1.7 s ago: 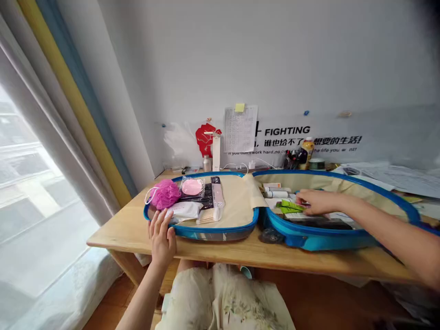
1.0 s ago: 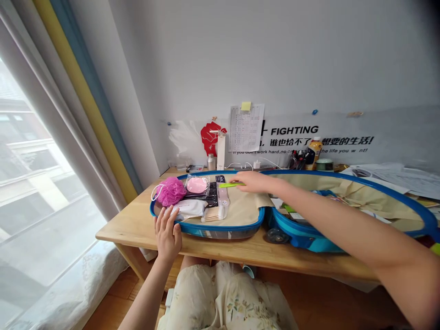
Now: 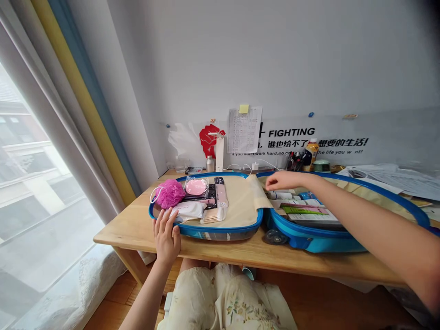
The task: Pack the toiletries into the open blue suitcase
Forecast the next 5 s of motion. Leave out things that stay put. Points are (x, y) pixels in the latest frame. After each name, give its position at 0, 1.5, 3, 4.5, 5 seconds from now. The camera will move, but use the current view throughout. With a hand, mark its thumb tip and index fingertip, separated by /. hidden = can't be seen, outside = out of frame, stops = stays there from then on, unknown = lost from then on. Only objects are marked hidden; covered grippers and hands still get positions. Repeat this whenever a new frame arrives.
green and pink sachet: (301, 210) (294, 208) (194, 196) (198, 199) (198, 199)
green and pink sachet: (298, 205) (298, 205) (298, 205) (290, 207) (278, 181)
right hand: (267, 189)/(267, 191) (306, 212)/(298, 207) (203, 196)/(198, 195) (304, 207)/(303, 207) (288, 185)/(289, 187)

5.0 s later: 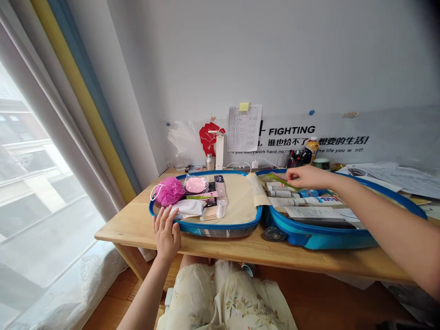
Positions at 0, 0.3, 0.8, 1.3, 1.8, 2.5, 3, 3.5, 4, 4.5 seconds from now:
green and pink sachet: (278, 179) (232, 181) (195, 196) (191, 199) (200, 197) stops
long white box: (313, 213) (313, 213) (313, 213) (313, 213) (313, 213) (313, 213) (313, 212) (312, 207) (280, 171) (191, 169)
right hand: (288, 183)/(289, 185) (243, 184)/(241, 183) (204, 197)/(198, 197) (202, 201)/(195, 206) (212, 190)/(205, 192) (298, 202)/(295, 200) (331, 219)/(309, 212) (335, 213)/(316, 201) (298, 172)/(286, 162) (204, 174)/(201, 167)

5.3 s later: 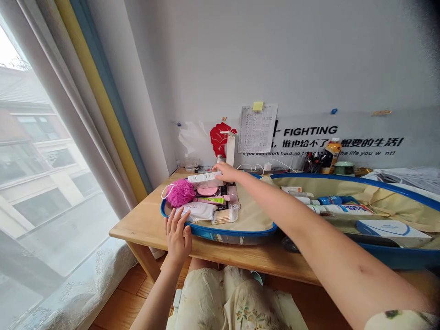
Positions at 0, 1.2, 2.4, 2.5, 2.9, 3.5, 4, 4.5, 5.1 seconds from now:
black cylindrical bottle: (371, 241) hidden (209, 218) stops
white squeeze tube: hidden (302, 210) (302, 210) (302, 210) (302, 210) (302, 188) (209, 197) (205, 201) (205, 201)

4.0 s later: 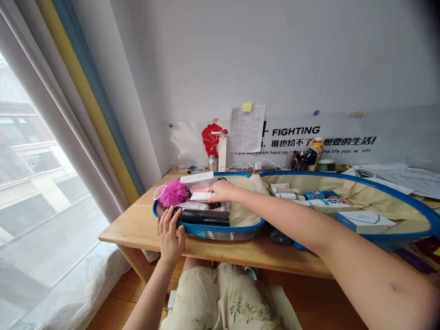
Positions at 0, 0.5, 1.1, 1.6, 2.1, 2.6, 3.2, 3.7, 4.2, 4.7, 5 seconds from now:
small white bottle: (286, 196) (286, 196) (286, 196) (286, 197) (258, 174) (201, 194) stops
small white tube: (286, 191) (286, 191) (286, 191) (286, 191) (286, 191) (286, 191) (286, 191) (280, 190) (231, 173) (202, 189) (201, 189)
right hand: (209, 202)/(213, 198) (219, 184)/(222, 185) (289, 201)/(287, 194) (290, 202)/(289, 196) (261, 182)/(260, 181) (197, 195)/(201, 194) (269, 181)/(272, 179) (279, 193)/(284, 190) (234, 179)/(234, 176) (202, 189)/(204, 186) (213, 177)/(208, 174)

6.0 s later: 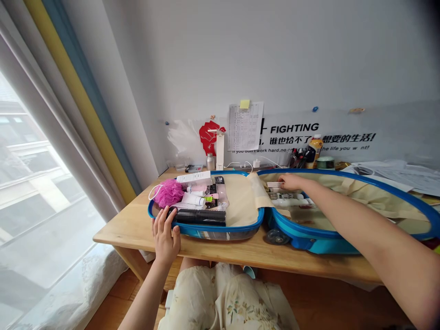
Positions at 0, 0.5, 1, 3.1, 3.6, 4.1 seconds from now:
small slim white and orange box: (275, 184) (271, 164) (222, 196) (223, 193) stops
cream white bottle: (289, 203) (289, 203) hidden (229, 201) stops
right hand: (275, 185)/(276, 182) (274, 165)/(270, 166) (219, 194)/(218, 190) (239, 201)/(237, 200) (239, 207)/(229, 201) (236, 201)/(228, 201)

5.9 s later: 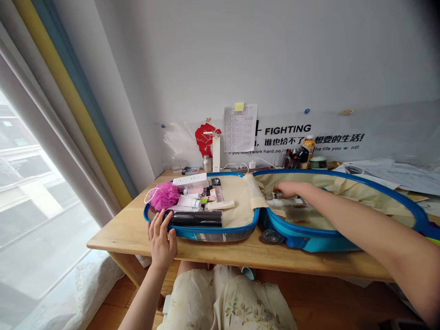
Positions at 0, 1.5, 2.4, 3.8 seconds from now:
clear bottle with green label: (276, 195) (193, 206) (198, 207) (198, 207)
small white capped bottle: (285, 202) hidden hidden (199, 196)
right hand: (280, 197)/(275, 193) (201, 211)/(195, 203) unknown

